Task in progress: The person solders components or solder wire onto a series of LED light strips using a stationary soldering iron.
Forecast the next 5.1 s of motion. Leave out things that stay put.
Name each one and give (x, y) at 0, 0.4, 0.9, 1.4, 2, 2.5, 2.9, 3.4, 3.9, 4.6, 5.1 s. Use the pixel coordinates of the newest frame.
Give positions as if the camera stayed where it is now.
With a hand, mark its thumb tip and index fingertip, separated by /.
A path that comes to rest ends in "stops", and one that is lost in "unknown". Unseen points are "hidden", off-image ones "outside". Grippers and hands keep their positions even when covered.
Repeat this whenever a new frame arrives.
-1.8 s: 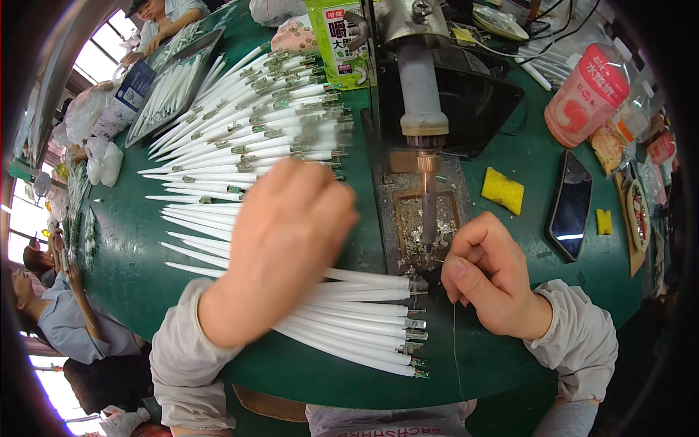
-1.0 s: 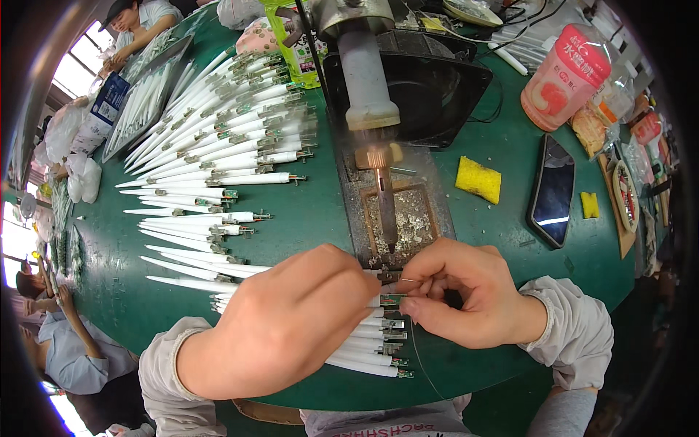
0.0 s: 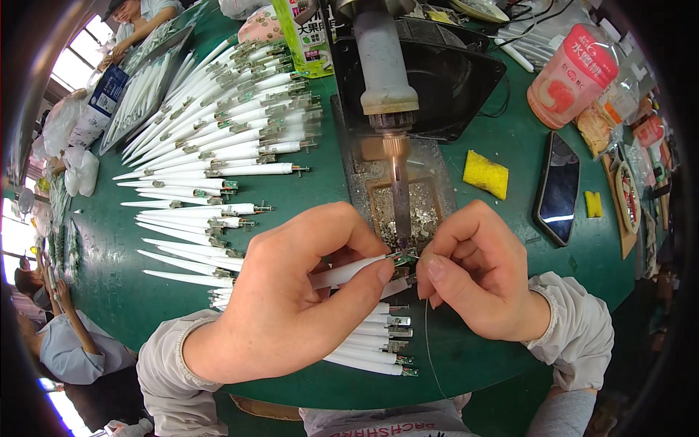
thin solder wire: (426, 326) (427, 326) (426, 323) (422, 321) (440, 319) (440, 321) (428, 328) (419, 336) (419, 338) (425, 327) (422, 323)
white tapered LED stick with circuit board: (341, 274) (337, 276) (335, 272) (331, 270) (354, 295) (339, 292) (339, 292) hidden hidden hidden hidden
white tapered LED stick with circuit board: (252, 169) (252, 169) (252, 169) (252, 169) (252, 169) (301, 169) (256, 196) (391, 296) (351, 305) (341, 275) (334, 271)
left hand: (371, 276)/(366, 265) (366, 277)/(368, 266) (368, 269)/(362, 258) (355, 270)/(351, 262) (366, 301)/(368, 286) (288, 188)/(292, 169) (340, 267)/(359, 238) (351, 306)/(371, 286) (376, 316)/(376, 297) (369, 279)/(364, 268) (377, 270)/(368, 260)
right hand: (428, 265)/(436, 253) (427, 264)/(440, 250) (423, 261)/(432, 249) (427, 256)/(436, 244) (432, 249)/(439, 242) (430, 250)/(438, 243) (410, 286)/(422, 259) (412, 305)/(411, 280) (410, 307)/(412, 282) (425, 267)/(430, 254) (429, 258)/(431, 246)

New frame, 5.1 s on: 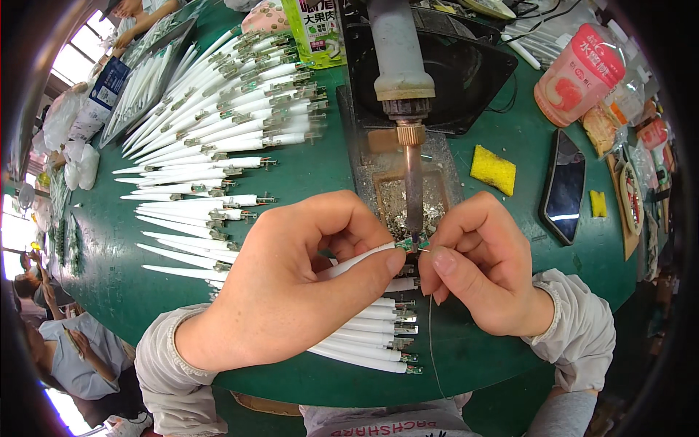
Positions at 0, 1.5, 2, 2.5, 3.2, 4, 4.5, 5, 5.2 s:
thin solder wire: (430, 321) (436, 331) (436, 328) (442, 323) (440, 321) (454, 321) (451, 321) (449, 322) (444, 329)
white tapered LED stick with circuit board: (343, 267) (357, 287) (351, 287) (346, 274) (345, 273) (365, 301) (398, 287) (349, 284) (349, 284)
white tapered LED stick with circuit board: (228, 163) (228, 163) (228, 163) (228, 163) (228, 163) (228, 163) (228, 163) (274, 162) (260, 174)
left hand: (384, 266)/(376, 255) (389, 296)/(385, 279) (375, 291)/(373, 280) (372, 273)/(368, 265) (377, 272)/(373, 264) (381, 308)/(377, 292) (378, 301)/(386, 281) (252, 171)/(259, 156) (308, 214)/(318, 202)
right hand: (439, 255)/(440, 242) (428, 286)/(425, 273) (427, 281)/(431, 266) (438, 270)/(450, 246) (440, 268)/(452, 243) (437, 247)/(446, 239) (434, 251)/(442, 240) (429, 258)/(441, 247) (421, 292)/(437, 265)

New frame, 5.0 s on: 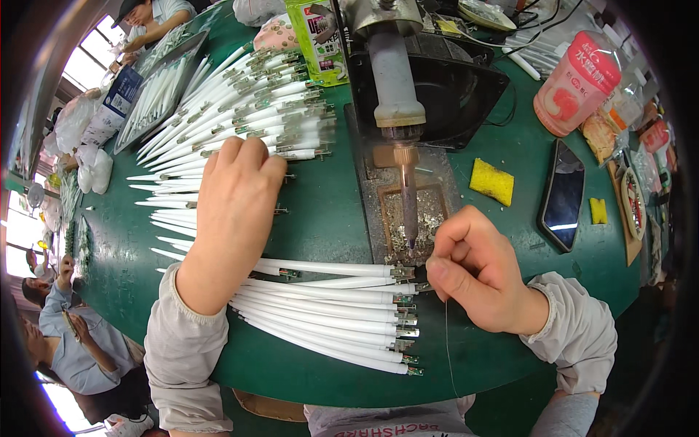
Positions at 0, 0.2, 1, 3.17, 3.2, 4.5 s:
thin solder wire: (447, 324) (442, 330) (423, 340) (438, 333) (437, 333) (434, 327)
white tapered LED stick with circuit board: (286, 176) (275, 186) (359, 306) (357, 287) (356, 286) (382, 273)
left hand: (265, 183)/(272, 169) (317, 224)/(327, 213) (381, 318)/(384, 297) (384, 296)/(378, 283) (386, 295)/(380, 282) (388, 278)/(384, 270)
right hand: (428, 264)/(439, 255) (421, 296)/(436, 271) (417, 309)/(418, 290) (427, 293)/(430, 279) (428, 289)/(433, 275) (422, 279)/(433, 264)

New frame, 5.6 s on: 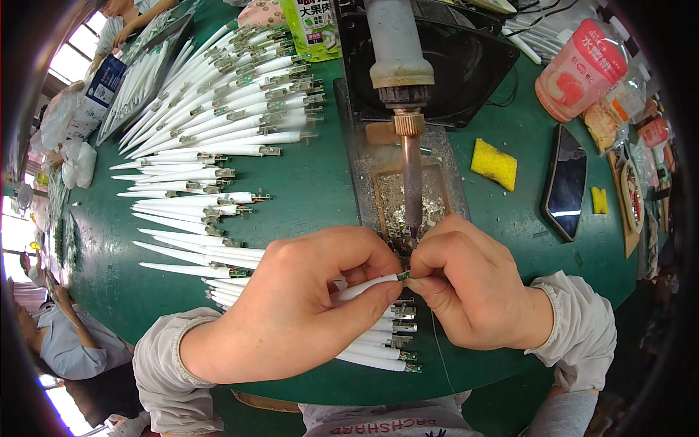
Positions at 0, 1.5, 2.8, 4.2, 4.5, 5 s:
thin solder wire: (435, 331) (442, 322) hidden (446, 352) (451, 351) (459, 342)
white tapered LED stick with circuit board: (355, 290) (346, 280) (303, 390) hidden hidden hidden
white tapered LED stick with circuit board: (223, 198) (223, 198) (294, 200) (348, 292) stops
left hand: (381, 296)/(382, 278) (380, 279)/(380, 264) (276, 208)/(287, 194) (373, 300)/(372, 284) (375, 295)/(374, 277) (375, 294)/(377, 283)
right hand: (416, 280)/(420, 269) (441, 261)/(451, 244) (399, 372)/(416, 353) (433, 309)/(429, 291) (436, 297)/(423, 268) (445, 308)/(431, 273)

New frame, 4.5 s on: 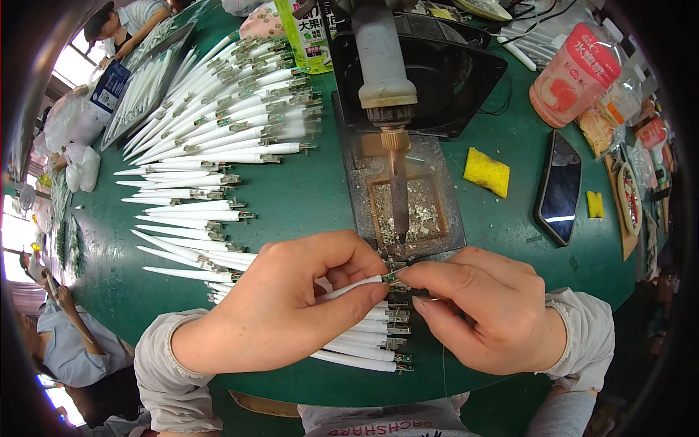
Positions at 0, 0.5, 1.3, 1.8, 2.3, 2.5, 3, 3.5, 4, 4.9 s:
thin solder wire: (443, 352) (451, 343) (439, 326) (438, 334) (435, 333) (437, 329) (431, 319) (429, 322) stops
white tapered LED stick with circuit board: (343, 291) (345, 291) (346, 285) (353, 288) (355, 296) (349, 294) (342, 275) (339, 280) (343, 286) (338, 275)
left hand: (371, 298)/(370, 281) (371, 298)/(372, 287) (377, 287)/(377, 273) (371, 296)/(378, 271) (378, 305)/(379, 287) (374, 298)/(375, 285) (376, 271)/(372, 263) (374, 274)/(376, 263) (375, 283)/(375, 275) (381, 270)/(379, 258)
right hand: (429, 300)/(415, 271) (437, 311)/(424, 277) (426, 283)/(434, 267) (432, 296)/(420, 276) (422, 294)/(410, 274) (426, 289)/(427, 269) (425, 262)/(435, 250) (426, 260)/(439, 245) (414, 275)/(418, 245) (421, 257)/(431, 242)

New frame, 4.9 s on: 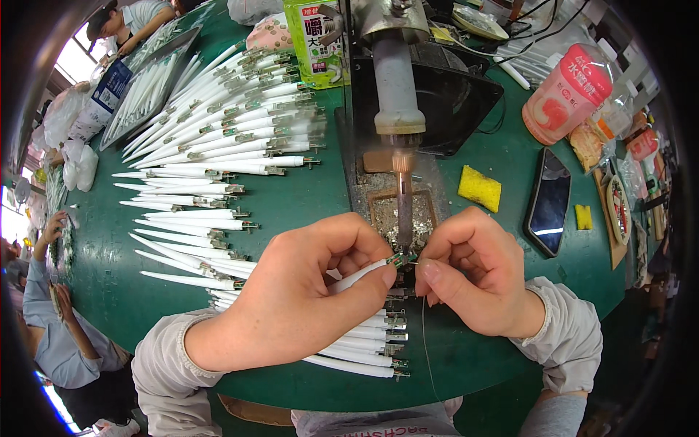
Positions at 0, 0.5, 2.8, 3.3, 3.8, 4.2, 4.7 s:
thin solder wire: (423, 326) (437, 323) hidden hidden hidden hidden (464, 366)
bunch of white LED sticks: (355, 345) (355, 345) hidden hidden hidden (210, 273) (197, 324)
left hand: (382, 279)/(380, 267) (364, 293)/(365, 281) unknown
right hand: (419, 267)/(428, 253) (430, 253)/(437, 246) unknown

